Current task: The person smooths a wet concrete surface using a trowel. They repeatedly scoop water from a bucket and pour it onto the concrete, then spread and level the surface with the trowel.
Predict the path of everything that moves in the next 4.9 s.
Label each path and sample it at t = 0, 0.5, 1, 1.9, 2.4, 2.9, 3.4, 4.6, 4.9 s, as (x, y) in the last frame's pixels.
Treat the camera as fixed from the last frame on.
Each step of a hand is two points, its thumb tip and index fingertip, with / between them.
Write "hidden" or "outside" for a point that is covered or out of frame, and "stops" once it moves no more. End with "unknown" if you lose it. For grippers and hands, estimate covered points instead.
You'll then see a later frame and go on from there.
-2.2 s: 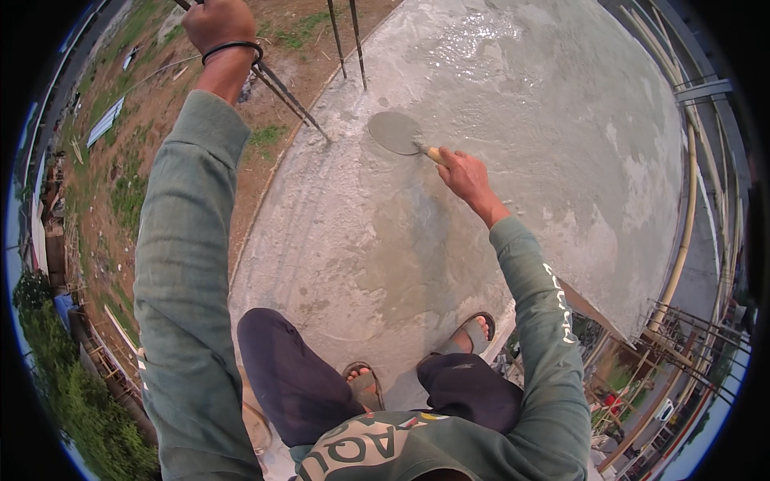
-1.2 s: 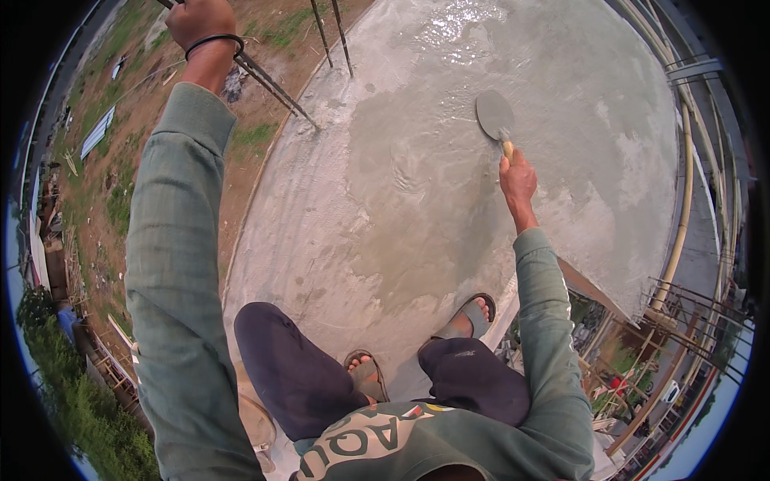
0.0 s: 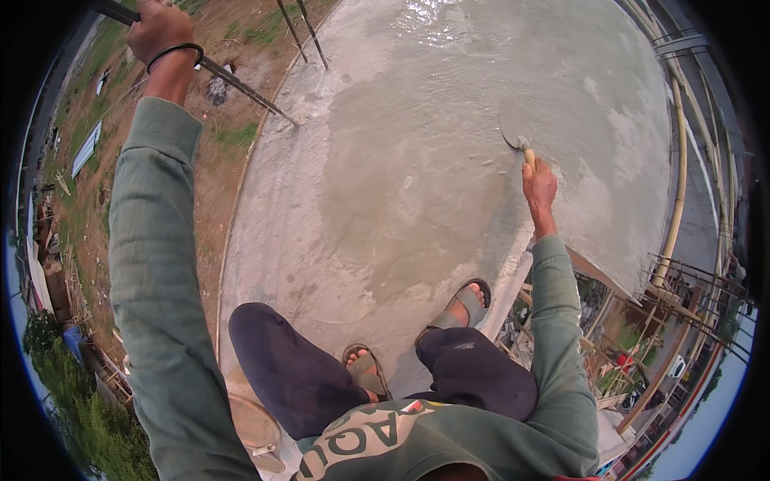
round-bladed trowel with wooden handle: (516, 132) (519, 122) (434, 132) (396, 125) (470, 78) (408, 129) (437, 156) (489, 131) (470, 123)
right hand: (526, 165)/(534, 156) (518, 151)/(527, 144) (467, 164)/(470, 148) (429, 157)/(433, 151) (481, 109)/(488, 102) (456, 155)/(453, 141) (477, 194)/(479, 178) (511, 171)/(517, 158) (491, 160)/(494, 155)

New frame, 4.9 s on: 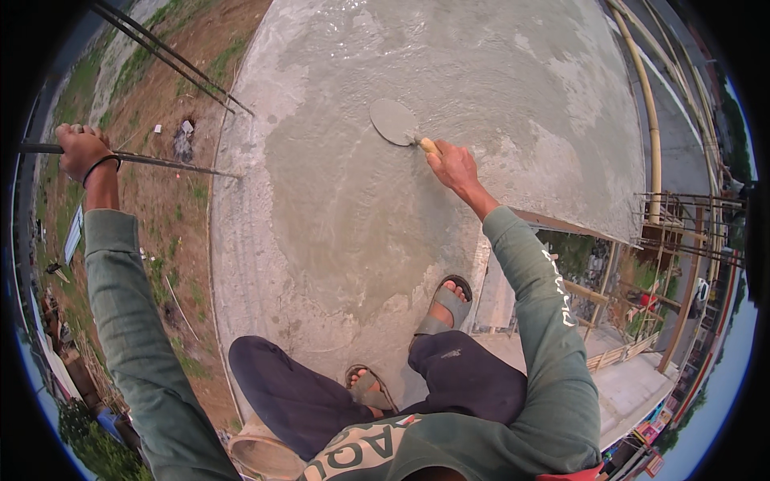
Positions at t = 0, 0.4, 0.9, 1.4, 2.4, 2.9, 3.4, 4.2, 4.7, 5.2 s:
round-bladed trowel with wooden handle: (401, 127) (428, 113) (443, 169) (423, 175) (314, 214) (301, 210) (217, 213) (221, 257) (230, 244) (278, 252)
gray cement-coated bucket with wire handle: hidden hidden hidden outside outside outside outside (215, 310) (253, 265) (259, 256)
left hand: (68, 123)/(79, 130) (67, 126)/(79, 134) (66, 123)/(77, 128) (150, 379)/(133, 362) outside outside outside (190, 281)/(203, 285) (270, 297)/(273, 285) (279, 291)/(267, 277)
right hand: (432, 157)/(436, 151) (451, 139)/(455, 130) (478, 203)/(483, 189) (461, 223)/(464, 207) (361, 198)/(349, 188) (344, 199)/(336, 187) (286, 229)/(282, 210) (256, 250)/(235, 246) (259, 241)/(258, 236) (308, 252)/(301, 243)

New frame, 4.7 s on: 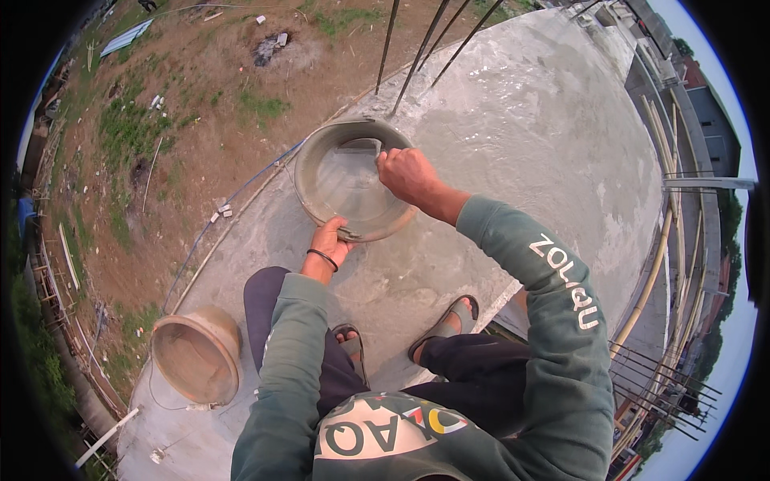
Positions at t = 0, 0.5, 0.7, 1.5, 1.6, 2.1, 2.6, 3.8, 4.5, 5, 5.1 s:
round-bladed trowel with wooden handle: (367, 148) (395, 188) (391, 190) (379, 146) (382, 156) (386, 192) (372, 140) (400, 152) (390, 192) (487, 169) (497, 170)
gray cement-coated bucket with wire handle: (356, 179) (374, 177) (375, 176) (379, 172) (376, 171) (378, 170) (377, 170) (380, 171) (388, 172) (386, 169) (380, 169)
left hand: (343, 215)/(343, 210) (365, 215)/(352, 198) (368, 215)/(354, 197) (370, 210)/(354, 192) (369, 208)/(354, 191) (372, 208)/(355, 191) (370, 206)/(352, 188) (373, 209)/(354, 190) (382, 212)/(354, 192) (371, 210)/(357, 198) (360, 210)/(351, 201)
right hand: (394, 167)/(396, 163) (423, 206)/(418, 197) (412, 210)/(410, 202) (420, 163)/(413, 152) (422, 169)/(413, 158) (419, 209)/(414, 204) (418, 160)/(411, 146) (451, 185)/(443, 170) (434, 218)/(425, 211) (514, 210)/(511, 200) (514, 210)/(517, 196)

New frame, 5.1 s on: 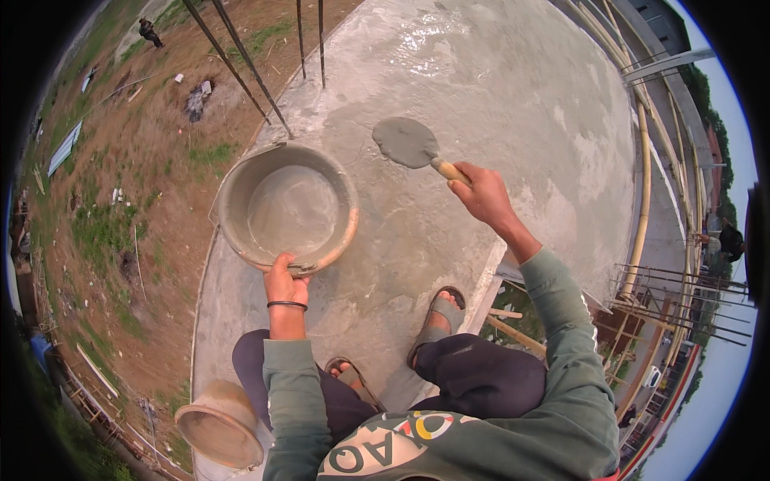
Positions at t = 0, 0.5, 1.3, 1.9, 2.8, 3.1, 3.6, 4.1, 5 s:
round-bladed trowel with wooden handle: (416, 149) (437, 147) (430, 151) (458, 123) (469, 118) (473, 98) (409, 123) (372, 125) (437, 128)
gray cement-coated bucket with wire handle: (288, 208) (281, 213) (273, 219) (273, 220) (283, 209) stops
left hand: (290, 255)/(283, 245) (278, 264)/(274, 253) (271, 272)/(268, 260) (270, 272)/(271, 260) (278, 257)/(274, 247) (278, 259)/(275, 249) (282, 256)/(277, 245) (288, 254)/(281, 245) (279, 258)/(274, 248)
right hand: (453, 185)/(452, 167) (467, 187)/(468, 170) (469, 165)/(470, 165) (487, 148)/(492, 147) (492, 146)/(497, 145) (488, 123)/(493, 121) (438, 146)/(443, 141) (406, 143)/(408, 134) (457, 163)/(463, 158)

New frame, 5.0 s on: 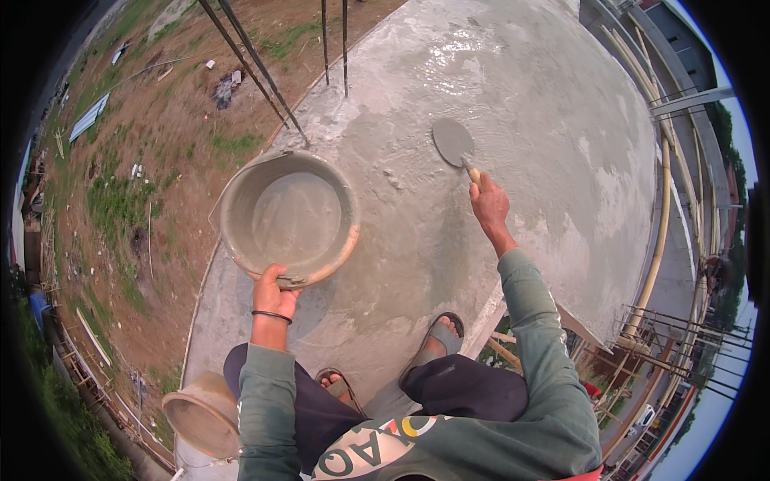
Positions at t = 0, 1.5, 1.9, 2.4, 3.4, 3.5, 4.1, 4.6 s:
round-bladed trowel with wooden handle: (457, 149) (373, 141) (419, 147) (432, 165) (430, 271) (461, 264) (498, 246) (440, 208)
gray cement-coated bucket with wire handle: (290, 218) (252, 257) (251, 252) (251, 250) (250, 243) (252, 244) (245, 263) (244, 303)
left hand: (281, 266)/(278, 254) (245, 306)/(246, 293) (243, 303)/(244, 290) (243, 299)/(244, 287) (241, 283)/(242, 274) (242, 282)/(244, 275) (239, 304)/(242, 295) (250, 350)/(247, 340)
right hand: (473, 188)/(481, 184) (412, 163)/(411, 147) (438, 181)/(443, 168) (451, 204)/(455, 189) (468, 304)/(471, 287) (472, 307)/(480, 292) (492, 283)/(503, 275) (447, 248)/(455, 235)

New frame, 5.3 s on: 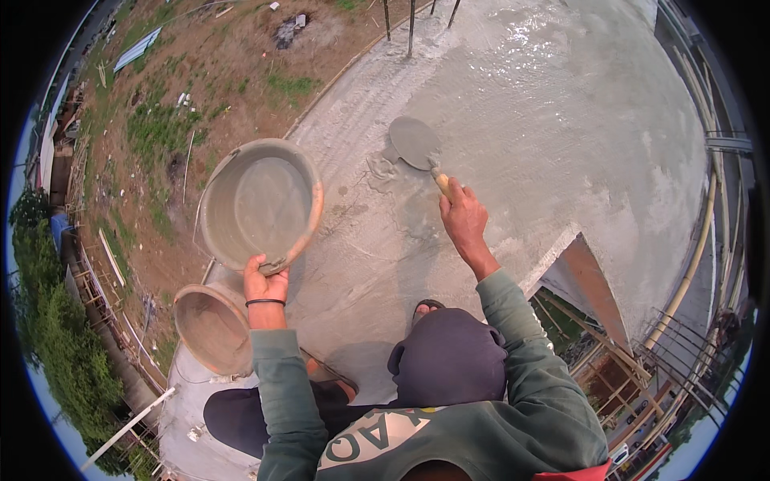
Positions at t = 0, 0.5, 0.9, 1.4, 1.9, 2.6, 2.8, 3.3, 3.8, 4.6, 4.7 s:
round-bladed trowel with wooden handle: (421, 152) (508, 186) (465, 211) (370, 168) (321, 131) (332, 143) (333, 134) (379, 188) (412, 164) (494, 115) (479, 125)
gray cement-coated bucket with wire handle: (262, 204) (265, 215) (268, 217) (269, 223) (270, 226) (269, 226) stops
left hand: (261, 254)/(261, 248) (269, 264)/(267, 253) (276, 267)/(274, 256) (276, 271)/(275, 258) (277, 275)/(277, 261) (276, 275)/(278, 264) (275, 276)/(277, 265) (273, 274)/(275, 263) stops
right hand: (445, 199)/(452, 183) (499, 233)/(511, 225) (460, 257)/(472, 248) (395, 206)/(399, 191) (357, 152)/(356, 136) (381, 127)/(365, 116) (385, 137)/(371, 124) (435, 182)/(422, 168) (466, 182)/(460, 165) (512, 150)/(519, 140) (504, 165)/(510, 152)

